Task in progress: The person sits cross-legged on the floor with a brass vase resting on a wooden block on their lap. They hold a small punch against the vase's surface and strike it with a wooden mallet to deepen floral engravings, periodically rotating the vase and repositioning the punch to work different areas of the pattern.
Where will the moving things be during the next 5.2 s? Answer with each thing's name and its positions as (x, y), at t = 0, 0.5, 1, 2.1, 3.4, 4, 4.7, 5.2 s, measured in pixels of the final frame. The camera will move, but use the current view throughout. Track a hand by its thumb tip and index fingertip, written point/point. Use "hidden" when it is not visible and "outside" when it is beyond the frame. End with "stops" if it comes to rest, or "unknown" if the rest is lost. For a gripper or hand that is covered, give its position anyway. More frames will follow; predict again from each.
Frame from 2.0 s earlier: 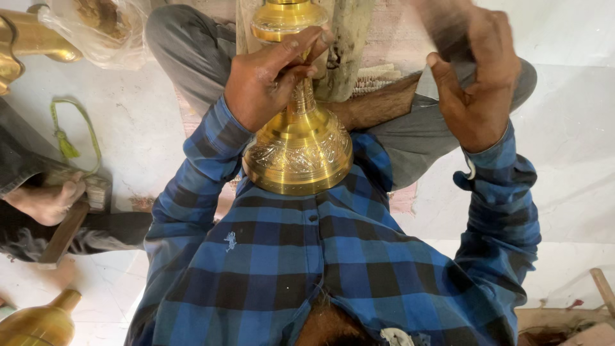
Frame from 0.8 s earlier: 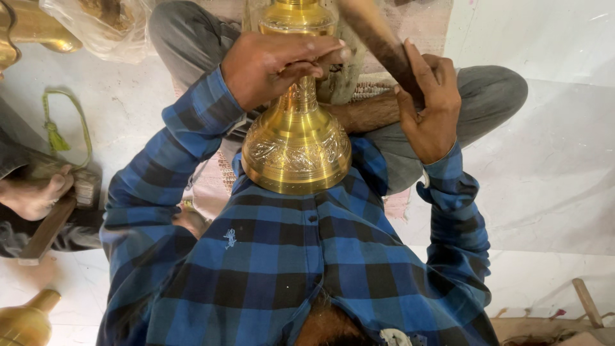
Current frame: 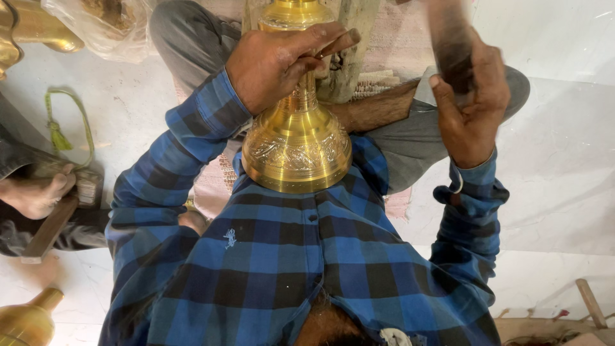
small metal punch: (336, 45) (335, 48) (331, 50) (332, 51) (229, 83) (286, 50) (288, 48) (293, 54)
flat wooden mallet: (451, 43) (447, 45) (408, 44) (410, 54) (341, 168) (387, 31) outside (385, 11)
left hand: (320, 60)/(336, 20) (323, 67)/(339, 25) (321, 64)/(332, 30) (316, 57)/(340, 24) (246, 82)/(216, 64) (299, 59)/(274, 26) (293, 63)/(275, 29) (299, 60)/(284, 44)
right hand: (437, 81)/(460, 36) (437, 81)/(461, 39) (444, 71)/(452, 36) (442, 86)/(445, 52) (338, 193)/(357, 161) (434, 55)/(432, 16) (474, 23)/outside (464, 7)/outside

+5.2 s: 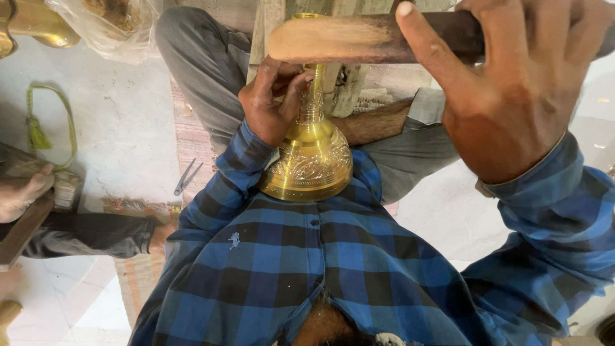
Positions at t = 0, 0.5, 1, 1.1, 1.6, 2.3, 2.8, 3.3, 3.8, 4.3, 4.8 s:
small metal punch: (301, 68) (296, 62) (298, 59) (301, 65) (302, 55) (219, 78) (231, 97) (229, 110) (257, 86) (320, 90) (326, 94)
flat wooden mallet: (404, 38) (385, 28) (383, 24) (404, 36) (394, 24) (398, 90) (381, 122) (365, 116) (386, 108) (386, 82) (395, 66)
left hand: (306, 74)/(294, 59) (305, 77)/(287, 44) (308, 76)/(291, 39) (309, 74)/(295, 43) (307, 72)/(293, 33) (235, 74)/(191, 45) (239, 95)/(221, 69) (241, 117)/(221, 85) (274, 100)/(254, 56) (317, 105)/(326, 66) (317, 109)/(334, 74)
right hand: (474, 42)/(427, 23) (477, 61)/(435, 31) (471, 37)/(424, 16) (471, 36)/(422, 12) (480, 42)/(436, 12) (378, 130)/(381, 113) (372, 148)/(366, 135) (355, 134)/(347, 122) (377, 129)/(376, 121) (383, 123)/(402, 89) (429, 101)/(423, 66)

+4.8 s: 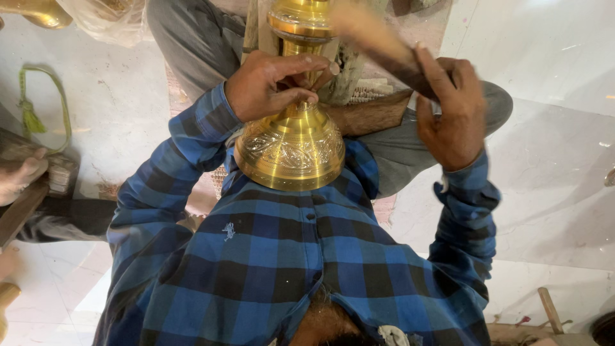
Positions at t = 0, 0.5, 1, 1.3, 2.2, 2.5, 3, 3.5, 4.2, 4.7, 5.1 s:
small metal punch: (322, 81) (310, 79) (309, 77) (319, 71) (283, 35) (263, 32) (252, 32) (275, 31) (303, 47) (300, 57) (310, 54)
flat wooden mallet: (394, 53) (430, 45) (387, 52) (396, 63) (372, 60) (374, 62) (403, 49) (375, 48) (393, 22) (366, 24) (385, 15)
left hand: (313, 97)/(330, 60) (306, 96)/(311, 56) (307, 94)/(310, 55) (310, 93)/(319, 57) (295, 55)/(280, 15) (276, 49)/(250, 6) (270, 49)/(239, 1) (290, 52)/(270, 8) (306, 64)/(305, 23) (306, 69)/(301, 38) (310, 70)/(308, 33)
right hand: (429, 91)/(422, 53) (426, 81)/(428, 37) (441, 80)/(429, 38) (438, 94)/(431, 54) (390, 104)/(400, 63) (386, 104)/(399, 66) (393, 105)/(415, 62) (389, 96)/(403, 58) (451, 52)/(441, 20) (456, 33)/(408, 6) (465, 39)/(417, 14)

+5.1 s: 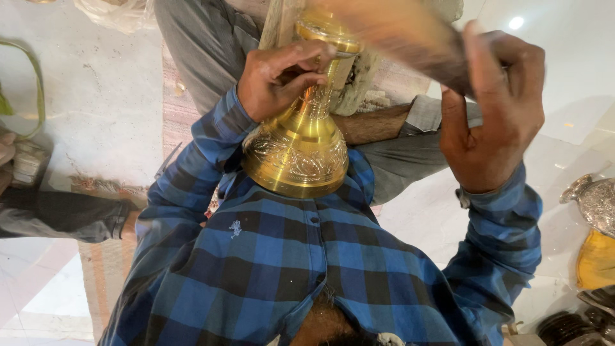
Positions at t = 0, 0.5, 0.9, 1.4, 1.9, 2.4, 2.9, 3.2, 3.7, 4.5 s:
flat wooden mallet: (411, 38) (407, 36) (396, 42) (393, 48) (397, 50) (392, 39) (398, 48) (404, 45) (435, 28) (445, 43)
left hand: (322, 79)/(327, 43) (315, 74)/(320, 42) (316, 78)/(317, 39) (319, 75)/(319, 57) (315, 75)/(317, 43) (318, 74)/(325, 39) (319, 77)/(330, 44) (316, 81)/(314, 48) (317, 80)/(314, 42) (316, 80)/(318, 42)
right hand: (481, 70)/(444, 43) (472, 72)/(445, 42) (480, 68)/(445, 40) (474, 74)/(437, 47) (437, 95)/(437, 57) (469, 73)/(446, 35) (457, 79)/(452, 41) (455, 85)/(448, 47) (485, 71)/(469, 25) (480, 82)/(461, 37)

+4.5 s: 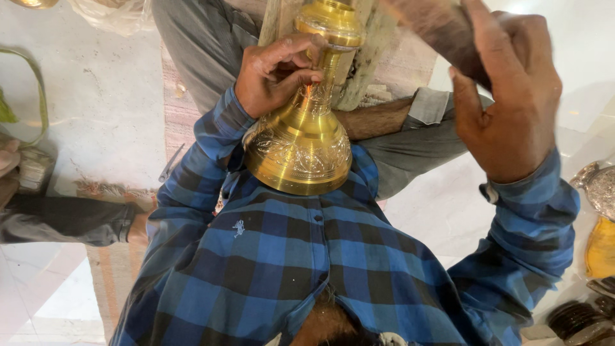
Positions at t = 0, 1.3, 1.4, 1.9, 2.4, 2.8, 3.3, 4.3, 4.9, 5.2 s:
small metal punch: (316, 59) (320, 57) (318, 64) (215, 51) (211, 94) (217, 78) (211, 84) (239, 55) (309, 61) (319, 70)
flat wooden mallet: (447, 34) (455, 32) (403, 41) (397, 97) (372, 115) (381, 133) (378, 128) (401, 101) (413, 68) (405, 64)
left hand: (316, 76)/(317, 38) (319, 73)/(329, 38) (322, 72)/(328, 49) (237, 59)/(206, 23) (227, 99)/(194, 72) (235, 80)/(208, 51) (228, 90)/(201, 63) (255, 74)/(236, 34) (313, 80)/(309, 41) (314, 87)/(324, 54)
right hand: (484, 72)/(464, 27) (472, 65)/(480, 14) (475, 63)/(456, 19) (376, 135)/(393, 112) (354, 142)/(350, 129) (359, 158)/(356, 143) (357, 156)/(352, 145) (378, 124)/(382, 112) (405, 113)/(433, 79) (421, 109)/(441, 73)

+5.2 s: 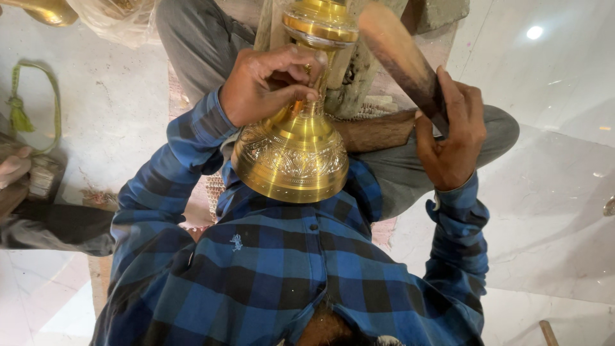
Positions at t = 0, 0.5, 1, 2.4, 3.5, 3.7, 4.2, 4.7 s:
small metal punch: (315, 73) (234, 78) (221, 87) (336, 71) (339, 70) stops
flat wooden mallet: (406, 67) (379, 127) (364, 113) (414, 44) (472, 62) (476, 51) (489, 53) (479, 58)
left hand: (311, 91)/(319, 56) (250, 82)/(238, 53) (233, 103)/(227, 76) (325, 94)/(337, 51) (327, 90)/(344, 47) (330, 89)/(348, 44) (330, 91)/(348, 51) (328, 94)/(351, 52)
right hand: (426, 114)/(444, 73) (356, 151)/(353, 146) (349, 139)/(342, 130) (451, 85)/(454, 38) (468, 92)/(487, 43) (459, 87)/(474, 53) (462, 94)/(476, 43) (463, 91)/(481, 44)

